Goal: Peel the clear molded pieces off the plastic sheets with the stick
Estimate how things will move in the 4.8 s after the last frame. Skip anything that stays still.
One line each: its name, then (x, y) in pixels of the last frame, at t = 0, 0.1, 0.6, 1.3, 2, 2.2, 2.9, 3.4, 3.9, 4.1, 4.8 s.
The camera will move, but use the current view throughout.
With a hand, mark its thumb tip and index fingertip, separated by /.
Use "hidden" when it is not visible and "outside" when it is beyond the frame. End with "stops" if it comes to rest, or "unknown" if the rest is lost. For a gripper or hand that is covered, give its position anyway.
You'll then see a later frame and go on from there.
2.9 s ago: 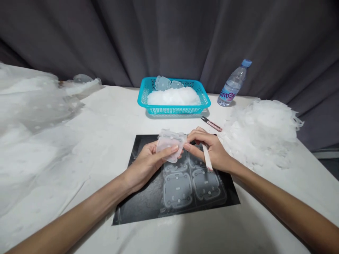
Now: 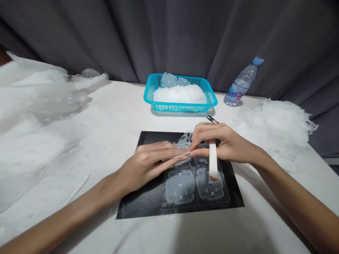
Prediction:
white flat stick: (213, 159) (213, 159) (207, 161) (211, 142) (206, 138) (208, 143) stops
pink-handled thread snips: (213, 120) (213, 120) (213, 120) (213, 120) (213, 120) (213, 120) (213, 120) (213, 120) (217, 123) (214, 120) (203, 163)
clear molded piece: (181, 155) (181, 154) (173, 154) (175, 152) (170, 157) (169, 162) (169, 156) (170, 157) (173, 160) (173, 160) (175, 164)
left hand: (179, 161)/(193, 157) (180, 160)/(192, 156) (184, 155)/(182, 155) (174, 142)/(171, 144) (176, 145)/(173, 145) (181, 155)/(176, 150) (181, 159)/(174, 142) (183, 160)/(179, 151) (184, 161)/(180, 161) (184, 163)/(183, 163) (185, 169)/(196, 167)
right hand: (191, 158)/(191, 156) (191, 158)/(191, 156) (192, 159)/(188, 159) (200, 131)/(193, 131) (202, 138)/(200, 134) (205, 136)/(205, 133) (180, 157)/(176, 149) (185, 160)/(182, 149) (211, 124)/(213, 119) (214, 121)/(213, 122) (203, 164)/(195, 164)

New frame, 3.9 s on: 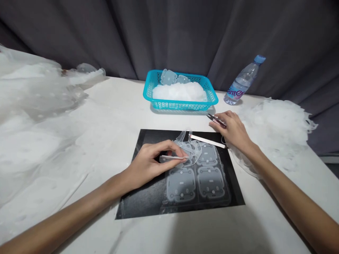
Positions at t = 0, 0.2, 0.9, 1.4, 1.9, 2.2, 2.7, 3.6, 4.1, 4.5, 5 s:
pink-handled thread snips: (217, 121) (214, 119) (205, 162) (201, 162) (199, 163) (199, 163) (200, 162) (201, 162) (209, 168) (209, 161) (205, 164)
clear molded piece: (174, 158) (174, 158) (177, 162) (176, 164) (177, 166) (177, 165) (177, 166) (178, 161) (181, 162) (177, 169) (176, 167)
left hand: (185, 160)/(181, 160) (185, 162)/(185, 161) (187, 167)/(198, 166) (186, 170)/(193, 166) (185, 171)/(192, 166) (185, 171)/(192, 166) (186, 171)/(192, 167) (192, 170)/(192, 168) (188, 169)/(191, 165) (189, 168)/(189, 168) (189, 170)/(190, 170)
right hand: (212, 122)/(213, 117) (214, 119)/(213, 121) (204, 163)/(196, 163) (202, 164)/(193, 166) (201, 164)/(190, 159) (201, 164)/(190, 160) (202, 164)/(191, 160) (187, 165)/(191, 163) (194, 168)/(196, 168) (203, 162)/(194, 155) (201, 166)/(194, 160)

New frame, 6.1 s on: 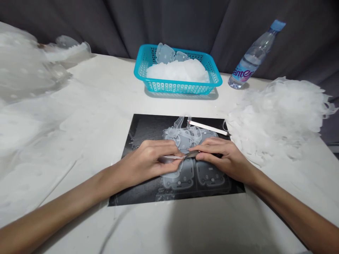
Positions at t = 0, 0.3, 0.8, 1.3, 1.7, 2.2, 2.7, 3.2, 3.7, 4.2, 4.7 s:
pink-handled thread snips: (196, 153) (195, 153) (195, 154) (199, 148) (198, 149) (197, 149) (197, 148) (196, 145) (194, 145) stops
clear molded piece: (171, 157) (171, 157) (171, 157) (175, 161) (176, 162) (176, 159) (177, 159) (179, 155) stops
left hand: (181, 161)/(182, 163) (182, 161)/(182, 162) (182, 161)/(182, 163) (186, 160)/(185, 160) (184, 159)/(187, 160) (186, 156)/(179, 155) (185, 151)/(181, 154) (186, 147)/(181, 151) (184, 146)/(175, 149) stops
right hand: (196, 156)/(188, 151) (196, 156)/(187, 152) (197, 156)/(187, 153) (198, 149)/(191, 147) (198, 150)/(189, 148) (197, 150)/(188, 148) (197, 151)/(188, 148) (197, 147)/(188, 141) (196, 147)/(187, 140) (194, 147)/(185, 139) (193, 147)/(184, 138)

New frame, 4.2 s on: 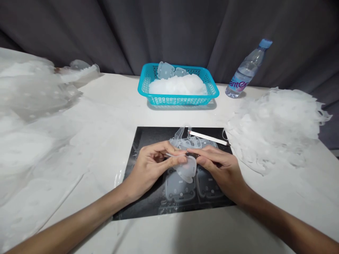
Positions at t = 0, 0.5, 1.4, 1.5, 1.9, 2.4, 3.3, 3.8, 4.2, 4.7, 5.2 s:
white flat stick: (209, 138) (209, 138) (209, 138) (209, 138) (209, 138) (209, 138) (215, 132) (212, 132) (249, 128) (249, 164) (237, 172)
pink-handled thread snips: (195, 155) (194, 155) (196, 150) (202, 144) (219, 117) (221, 118) (220, 114) stops
clear molded piece: (184, 167) (183, 167) (184, 166) (184, 165) (182, 163) (182, 157) (182, 154) (166, 83) hidden hidden hidden
clear molded piece: (208, 144) (208, 144) (208, 144) (208, 144) (208, 144) (208, 144) (208, 144) (208, 144) (208, 144) (194, 141) (197, 142)
clear plastic sheet with molded pieces: (197, 173) (197, 173) (197, 173) (197, 173) (197, 173) (197, 173) (197, 173) (197, 173) (198, 171) (187, 161) (187, 167)
left hand: (187, 161)/(179, 162) (186, 158)/(179, 162) (187, 158)/(179, 161) (187, 158)/(179, 161) (189, 157)/(185, 152) (171, 129)/(187, 142) (169, 130)/(182, 137) (166, 80)/(155, 68) (193, 165)/(196, 147) (188, 164)/(182, 130) (197, 164)/(197, 146)
right hand: (196, 158)/(187, 151) (195, 158)/(185, 150) (197, 152)/(188, 149) (203, 145)/(193, 143) (218, 118)/(214, 111) (219, 125)/(216, 115) (212, 134)/(213, 135) (207, 135)/(206, 134) (218, 137)/(219, 139) (212, 158)/(209, 159) (206, 162)/(202, 163)

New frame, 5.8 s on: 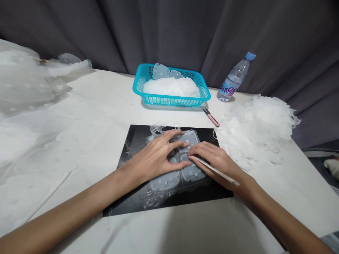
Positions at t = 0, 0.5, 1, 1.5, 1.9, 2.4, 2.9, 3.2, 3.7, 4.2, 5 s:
white flat stick: (214, 170) (219, 166) (212, 169) (238, 146) (245, 144) (217, 152) (233, 136) (205, 139) (212, 133) (212, 134) (222, 147)
clear molded piece: (189, 141) (189, 141) (187, 143) (190, 133) (183, 144) (182, 144) (185, 151) (185, 157) (189, 155) (187, 155) (187, 153)
clear plastic sheet with molded pieces: (179, 167) (179, 167) (179, 167) (179, 167) (179, 167) (179, 167) (179, 167) (179, 167) (179, 168) (192, 160) (191, 164)
left hand: (188, 163)/(188, 145) (189, 163)/(189, 144) (190, 163)/(187, 136) (190, 149)/(179, 131) (193, 142)/(183, 145) (198, 143)/(189, 142) (197, 145)/(188, 149) (195, 148)/(184, 157) (197, 151)/(190, 157) (193, 152)/(185, 156) (193, 145)/(185, 147)
right hand: (195, 159)/(189, 160) (197, 160)/(192, 160) (191, 156)/(183, 150) (204, 135)/(198, 133) (215, 131)/(201, 140) (197, 145)/(196, 150) (208, 137)/(199, 134) (187, 145)/(188, 146) (193, 141)/(194, 145) (205, 127)/(202, 126) (202, 138)/(197, 143)

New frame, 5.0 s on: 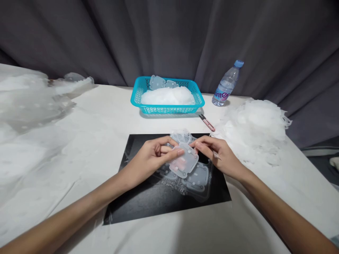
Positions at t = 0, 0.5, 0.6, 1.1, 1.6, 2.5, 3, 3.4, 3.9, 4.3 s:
white flat stick: (215, 153) (199, 171) (199, 170) (199, 173) (198, 171) (206, 173) (199, 173) (196, 174) (204, 172) (198, 175)
clear molded piece: (183, 159) (176, 146) (176, 145) (173, 140) hidden hidden hidden hidden hidden hidden
clear plastic sheet with molded pieces: (186, 173) (186, 173) (182, 167) (182, 168) (182, 169) (181, 172) (183, 172) stops
left hand: (186, 152)/(180, 155) (175, 140)/(172, 140) (173, 137)/(172, 139) (160, 123)/(167, 133) (149, 98)/(144, 95) (173, 175)/(179, 152) stops
right hand: (195, 145)/(192, 150) (190, 171)/(195, 161) (190, 170)/(193, 159) (195, 170)/(181, 164) (196, 165)/(179, 161) (180, 166)/(179, 168) (176, 169)/(175, 172) (174, 169)/(171, 171) (181, 169)/(178, 170) (176, 170)/(173, 171)

